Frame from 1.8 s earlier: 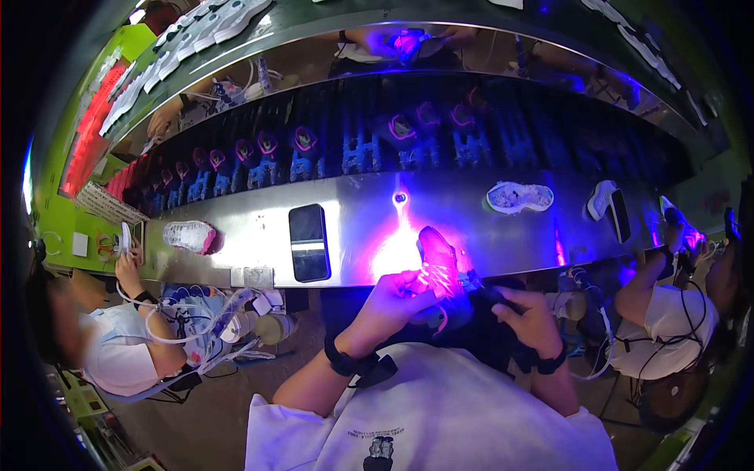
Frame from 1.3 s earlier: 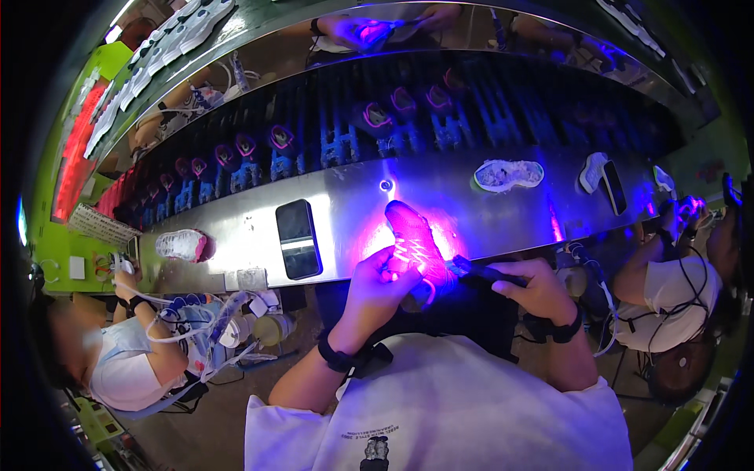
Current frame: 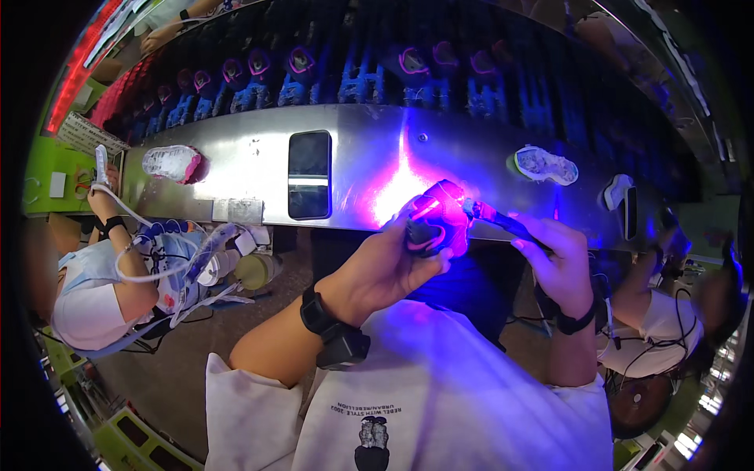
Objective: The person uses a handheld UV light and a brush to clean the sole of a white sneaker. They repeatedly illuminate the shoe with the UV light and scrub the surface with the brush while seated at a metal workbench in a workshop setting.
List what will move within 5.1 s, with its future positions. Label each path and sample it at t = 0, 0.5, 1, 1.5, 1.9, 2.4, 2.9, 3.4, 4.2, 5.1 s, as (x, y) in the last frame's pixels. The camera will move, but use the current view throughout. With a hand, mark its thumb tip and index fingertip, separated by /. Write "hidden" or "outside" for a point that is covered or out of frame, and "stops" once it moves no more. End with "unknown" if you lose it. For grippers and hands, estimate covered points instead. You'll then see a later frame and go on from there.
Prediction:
black-handled brush: (501, 220) (525, 235) (547, 222) (524, 220) (523, 230) (537, 222) (547, 219) (547, 223) (549, 214) (549, 237)
black sneaker with pink laces: (438, 219) (466, 223) (466, 203) (454, 223) (455, 226) (389, 82) hidden hidden (359, 61) (359, 61)
black sneaker with pink laces: (412, 61) (412, 61) (412, 61) (412, 61) (412, 61) (412, 61) (412, 61) (412, 61) (530, 192) (588, 259)
left hand: (409, 209)/(437, 232) (443, 218)/(469, 238) (455, 181)/(469, 203) (433, 223)/(459, 240) (436, 230)/(454, 243) (389, 71)/(376, 66) (369, 56)/(354, 51) (387, 80)/(384, 45) (455, 214)/(480, 183) (471, 258)/(493, 234)
right hand: (517, 246)/(515, 214) (520, 256)/(525, 228) (547, 241)/(551, 217) (538, 240)/(540, 211) (528, 248)/(530, 219) (536, 248)/(539, 229) (544, 245)/(546, 226) (543, 249)/(549, 228) (545, 241)/(551, 222) (549, 259)/(553, 232)

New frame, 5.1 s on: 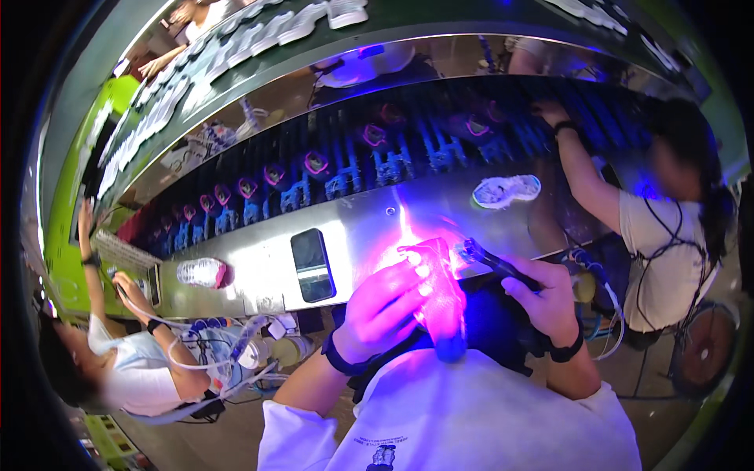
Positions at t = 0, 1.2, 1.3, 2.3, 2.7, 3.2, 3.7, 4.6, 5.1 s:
black-handled brush: (498, 264) (511, 282) (512, 283) (513, 272) (513, 256) (488, 263) (507, 273) (480, 249) (492, 246)
black sneaker with pink laces: (439, 294) (456, 273) (457, 274) (452, 276) (458, 275) (442, 273) (455, 264) (427, 263) (437, 260)
left hand: (422, 308)/(423, 285) (432, 294)/(449, 269) (433, 295)/(448, 268) (446, 296)/(450, 262) (459, 307)/(458, 267) (449, 294)/(445, 283) (456, 273)/(443, 256) (400, 254)/(420, 259) (416, 260)/(450, 269)
right hand: (506, 284)/(501, 257) (516, 298)/(509, 280) (514, 299)/(507, 281) (519, 287)/(516, 263) (516, 270)/(510, 252) (494, 279)/(487, 262) (514, 286)/(508, 270) (497, 260)/(490, 239) (500, 259)/(493, 236)

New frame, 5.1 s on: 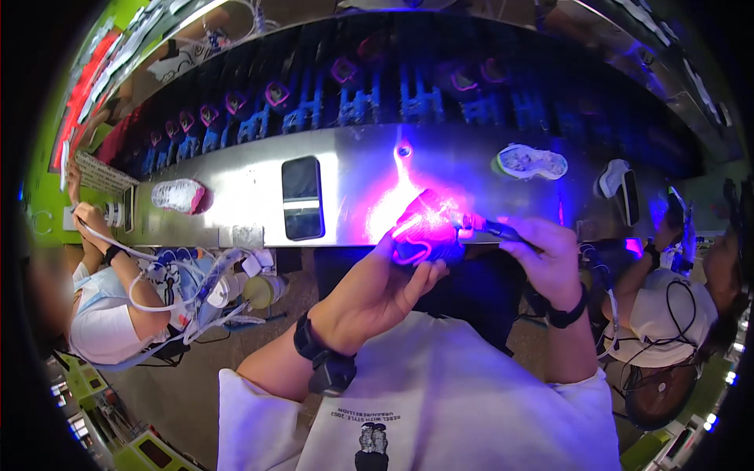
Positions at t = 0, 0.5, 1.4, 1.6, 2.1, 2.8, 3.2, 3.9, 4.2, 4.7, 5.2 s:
black-handled brush: (497, 230) (523, 223) (553, 215) (564, 227) (549, 222) (554, 218) (545, 232) (537, 245) (548, 247) (530, 255) (519, 265)
black sneaker with pink laces: (426, 228) (444, 190) hidden hidden (334, 75) stops
black sneaker with pink laces: (344, 71) (344, 71) hidden hidden (498, 198) (459, 170) (463, 238) (542, 264) (562, 262) (524, 236) (492, 231)
left hand: (400, 224)/(440, 245) (416, 170)/(437, 179) (378, 66)/(374, 38) (381, 78)/(378, 51) (438, 227)/(454, 185) (438, 189)/(424, 164) (430, 258)/(425, 219) (466, 274)/(493, 262) (483, 279)/(510, 269) (457, 256)/(481, 238) (439, 245)/(461, 218)
right hand: (502, 247)/(501, 218) (526, 241)/(530, 216) (549, 244)/(552, 223) (559, 252)/(561, 236) (546, 250)/(550, 228) (549, 250)/(553, 227) (543, 253)/(544, 232) (540, 266)/(543, 242) (553, 266)/(553, 244) (536, 274)/(529, 258) (523, 279)/(514, 263)

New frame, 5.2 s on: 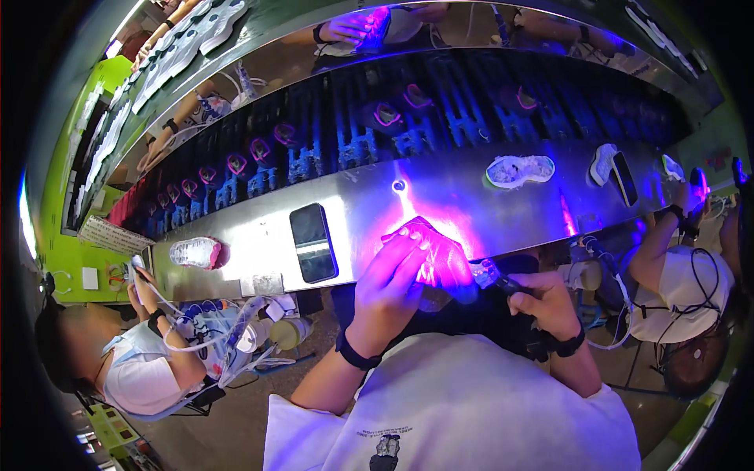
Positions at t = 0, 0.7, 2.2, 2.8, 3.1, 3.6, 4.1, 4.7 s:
black-handled brush: (504, 281) (524, 274) (519, 266) (496, 240) (501, 232) (538, 244) (542, 222) (545, 214)
black sneaker with pink laces: (438, 259) (456, 267) (460, 240) (427, 244) (439, 242) (488, 234) (356, 124) (362, 122)
left hand: (415, 277)/(426, 248) (437, 283)/(444, 250) (459, 258)/(441, 236) (409, 234)/(425, 238) (411, 236)/(436, 245) (454, 230)/(491, 236) (358, 119)/(338, 124) (406, 112)/(388, 94)
right hand: (510, 295)/(500, 279) (532, 290)/(528, 267) (529, 278)/(522, 260) (515, 258)/(510, 234) (519, 249)/(512, 225) (537, 258)/(535, 231) (546, 247)/(542, 224) (552, 240)/(550, 221)

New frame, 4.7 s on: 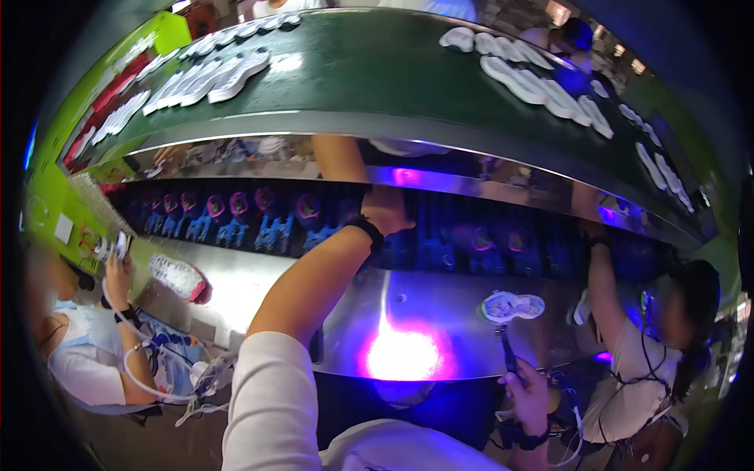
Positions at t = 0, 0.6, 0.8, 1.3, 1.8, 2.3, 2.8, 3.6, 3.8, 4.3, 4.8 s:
black-handled brush: (508, 351) (515, 367) (527, 370) (509, 383) (496, 386) (503, 390) (497, 397) (495, 381) (501, 374) (502, 378) (492, 370)
black sneaker with pink laces: hidden (421, 338) (433, 335) (464, 407) (455, 397) (474, 383) (467, 373) (451, 378) (457, 379) (471, 387) (456, 366)
left hand: (402, 215)/(391, 191) (403, 367)/(425, 334) (428, 353)/(424, 319) (437, 413)/(461, 407) (430, 412)/(454, 407) (447, 392)/(472, 381) (438, 382)/(467, 358) (438, 403)/(443, 369) (451, 410)/(453, 378) (468, 406)/(463, 389) (453, 388)/(448, 370)
right hand: (507, 377)/(510, 358) (515, 383)/(518, 369) (527, 387)/(531, 370) (510, 399)/(515, 380) (500, 402)/(501, 383) (508, 406)/(505, 391) (499, 413)/(496, 397) (499, 394)/(497, 380) (504, 389)/(502, 374) (506, 394)/(503, 378) (497, 386)/(494, 370)

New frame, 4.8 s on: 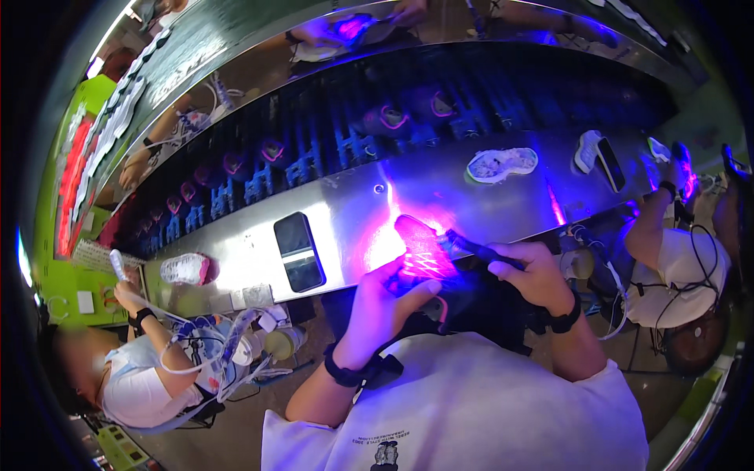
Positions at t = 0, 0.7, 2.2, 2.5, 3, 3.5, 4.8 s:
black-handled brush: (481, 251) (499, 257) (486, 245) (519, 219) (528, 212) (521, 209) (520, 171)
black sneaker with pink laces: (424, 257) (420, 246) (406, 207) (318, 127) (297, 136) (297, 136) hidden
left hand: (432, 285)/(423, 264) (427, 249)/(412, 232) (386, 186)/(402, 192) (330, 121)/(309, 125) (385, 119)/(357, 105) (350, 128)/(341, 106) (399, 177)/(392, 173)
right hand: (492, 270)/(484, 250) (512, 273)/(507, 251) (496, 263)/(491, 241) (524, 243)/(520, 224) (535, 237)/(532, 223) (528, 231)/(525, 217) (518, 189)/(515, 179)

